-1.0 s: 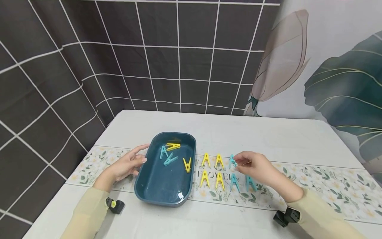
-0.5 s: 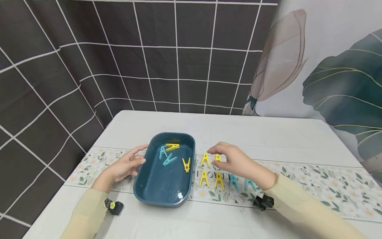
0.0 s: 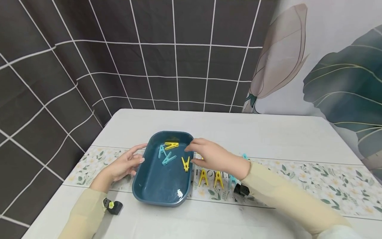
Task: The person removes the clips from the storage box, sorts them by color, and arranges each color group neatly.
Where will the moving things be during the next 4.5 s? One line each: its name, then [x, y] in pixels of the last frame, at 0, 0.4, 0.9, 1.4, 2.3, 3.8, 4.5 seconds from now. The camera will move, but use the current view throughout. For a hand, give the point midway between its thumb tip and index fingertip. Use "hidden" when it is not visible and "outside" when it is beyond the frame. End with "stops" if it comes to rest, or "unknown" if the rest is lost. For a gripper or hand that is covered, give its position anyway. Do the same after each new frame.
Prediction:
yellow clothes clip: [186, 164] [186, 164] [186, 164] [180, 167] [174, 161] [197, 169] [205, 198]
right hand: [190, 158] [181, 161] [180, 166] [179, 165] [176, 165] [199, 169] [206, 196]

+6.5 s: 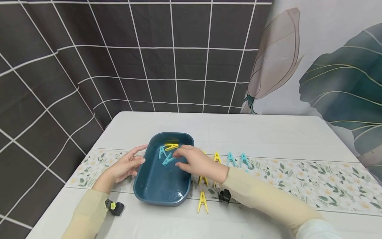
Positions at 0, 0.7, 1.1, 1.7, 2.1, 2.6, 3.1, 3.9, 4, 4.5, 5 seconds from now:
light blue clothes clip: [168, 159] [167, 161] [165, 163] [168, 165] [163, 158] [168, 148] [175, 154] [198, 165] [201, 166] [219, 176] [231, 194]
right hand: [176, 162] [167, 163] [168, 162] [170, 163] [165, 158] [169, 147] [178, 151] [198, 162] [202, 164] [220, 175] [230, 188]

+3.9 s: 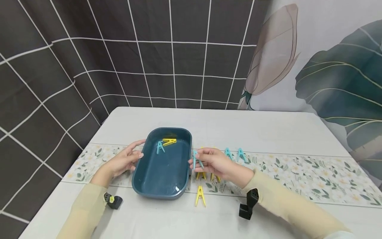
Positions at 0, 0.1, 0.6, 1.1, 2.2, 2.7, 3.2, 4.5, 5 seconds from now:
light blue clothes clip: [196, 159] [199, 160] [217, 170] [228, 187] [234, 201] stops
right hand: [196, 156] [200, 158] [218, 169] [227, 182] [231, 185] [223, 168] [205, 154] [175, 141] [172, 140]

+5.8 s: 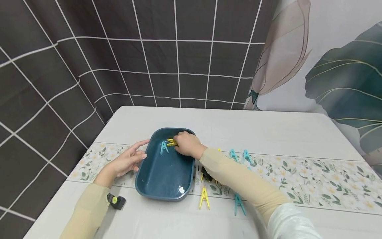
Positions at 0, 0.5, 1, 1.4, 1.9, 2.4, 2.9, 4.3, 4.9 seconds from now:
yellow clothes clip: [172, 142] [174, 143] [173, 147] [170, 147] [171, 140] [178, 139] [186, 144] [226, 179] [221, 199]
right hand: [176, 144] [180, 146] [180, 146] [176, 146] [175, 139] [181, 135] [188, 137] [228, 174] [221, 196]

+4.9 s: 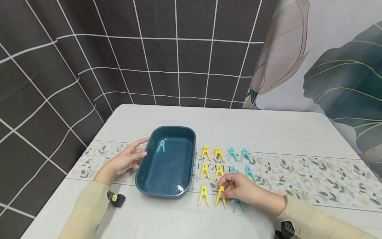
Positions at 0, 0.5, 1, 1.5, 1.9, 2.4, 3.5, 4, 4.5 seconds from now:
right hand: [220, 193] [221, 194] [221, 183] [206, 165] [191, 153] [176, 148] [162, 144] [160, 151] [163, 153]

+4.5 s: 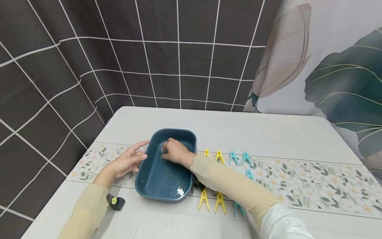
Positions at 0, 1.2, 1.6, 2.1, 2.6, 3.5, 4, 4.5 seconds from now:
light blue clothes clip: [164, 152] [164, 149] [162, 148] [164, 149] [172, 146] [216, 157] [236, 173] [251, 190]
right hand: [163, 156] [166, 148] [164, 148] [164, 148] [173, 147] [217, 156] [238, 169] [251, 189]

